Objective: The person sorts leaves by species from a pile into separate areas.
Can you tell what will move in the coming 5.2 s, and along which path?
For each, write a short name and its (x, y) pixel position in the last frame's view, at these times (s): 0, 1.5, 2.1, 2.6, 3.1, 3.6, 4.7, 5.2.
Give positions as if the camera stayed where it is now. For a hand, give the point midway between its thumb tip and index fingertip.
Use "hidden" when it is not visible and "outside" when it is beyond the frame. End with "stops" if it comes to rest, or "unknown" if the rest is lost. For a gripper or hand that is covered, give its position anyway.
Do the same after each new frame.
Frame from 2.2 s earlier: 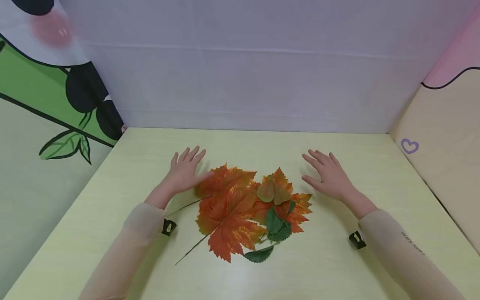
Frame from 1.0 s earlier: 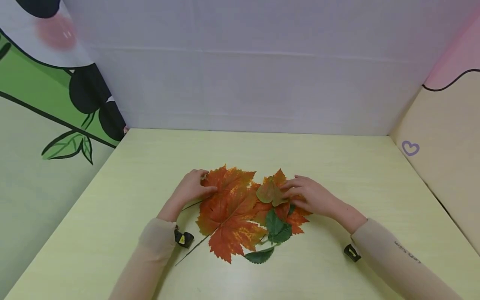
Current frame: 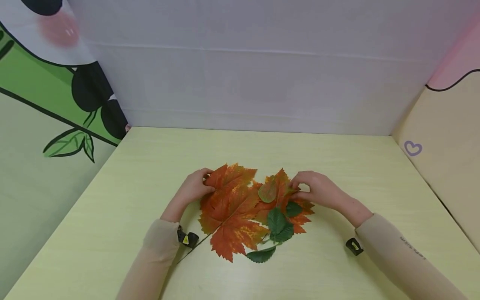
small orange oval leaf: (293, 194) (308, 182) (329, 170) (341, 164) (351, 164) (361, 162) (369, 155) (370, 154)
right hand: (285, 195) (298, 179) (318, 164) (332, 156) (341, 155) (351, 152) (361, 147) (365, 146)

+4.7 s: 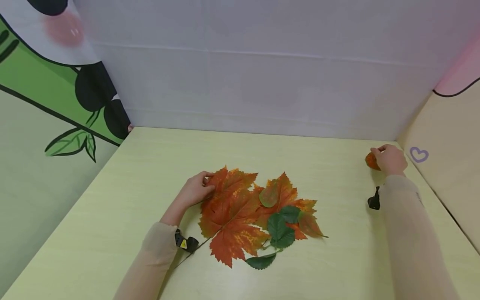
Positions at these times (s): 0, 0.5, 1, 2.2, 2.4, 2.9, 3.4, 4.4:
small orange oval leaf: (310, 224) (310, 224) (310, 224) (310, 224) (310, 224) (308, 223) (312, 216) (325, 196)
right hand: (365, 152) (369, 151) (342, 164) (301, 218) (299, 221) (299, 222) (302, 219) (320, 194)

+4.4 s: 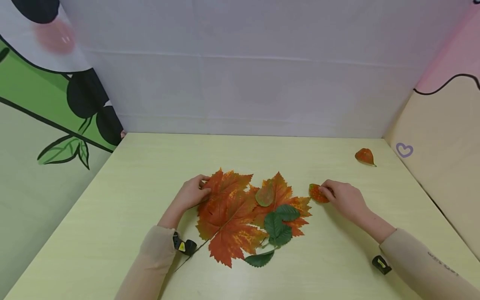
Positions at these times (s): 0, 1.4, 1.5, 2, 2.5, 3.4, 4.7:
small orange oval leaf: (318, 193) (346, 166) (345, 166) (354, 156) stops
right hand: (313, 191) (340, 162) (340, 161) (347, 152) (351, 150) (360, 152) (290, 178)

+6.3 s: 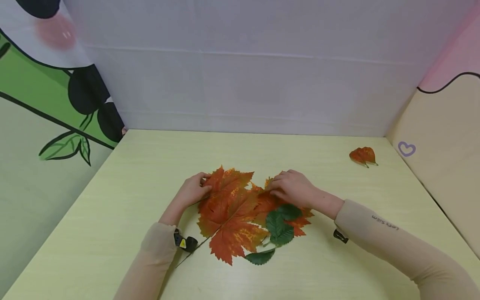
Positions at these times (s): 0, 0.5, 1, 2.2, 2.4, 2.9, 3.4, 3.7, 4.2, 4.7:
small orange-green oval leaf: (269, 185) (280, 178) (301, 171) (333, 162) (335, 162) (342, 157) (347, 155) stops
right hand: (263, 192) (278, 178) (297, 170) (325, 157) (328, 156) (335, 152) (341, 149) stops

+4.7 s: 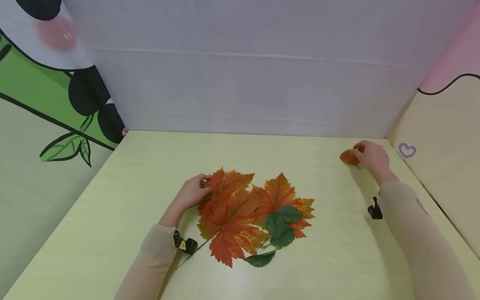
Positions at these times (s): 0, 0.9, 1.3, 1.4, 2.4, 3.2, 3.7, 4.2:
green serrated leaf: (290, 214) (290, 214) (290, 214) (290, 214) (289, 212) (300, 200) (321, 188) (341, 182)
right hand: (345, 150) (304, 175) (292, 191) (291, 194) (284, 212) (299, 200) (316, 189) (336, 182)

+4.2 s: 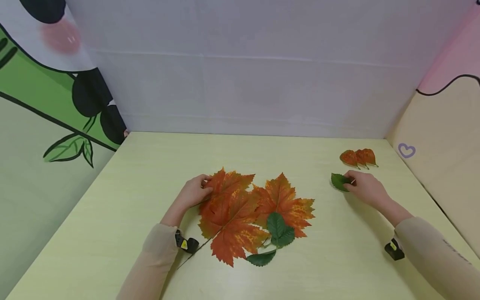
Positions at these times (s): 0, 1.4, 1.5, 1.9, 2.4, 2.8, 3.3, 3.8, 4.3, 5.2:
green serrated leaf: (341, 182) (377, 172) (379, 173) stops
right hand: (336, 182) (375, 175) (377, 175) (381, 176) (382, 172) (364, 170) (334, 178) (309, 192) (289, 206) (270, 222)

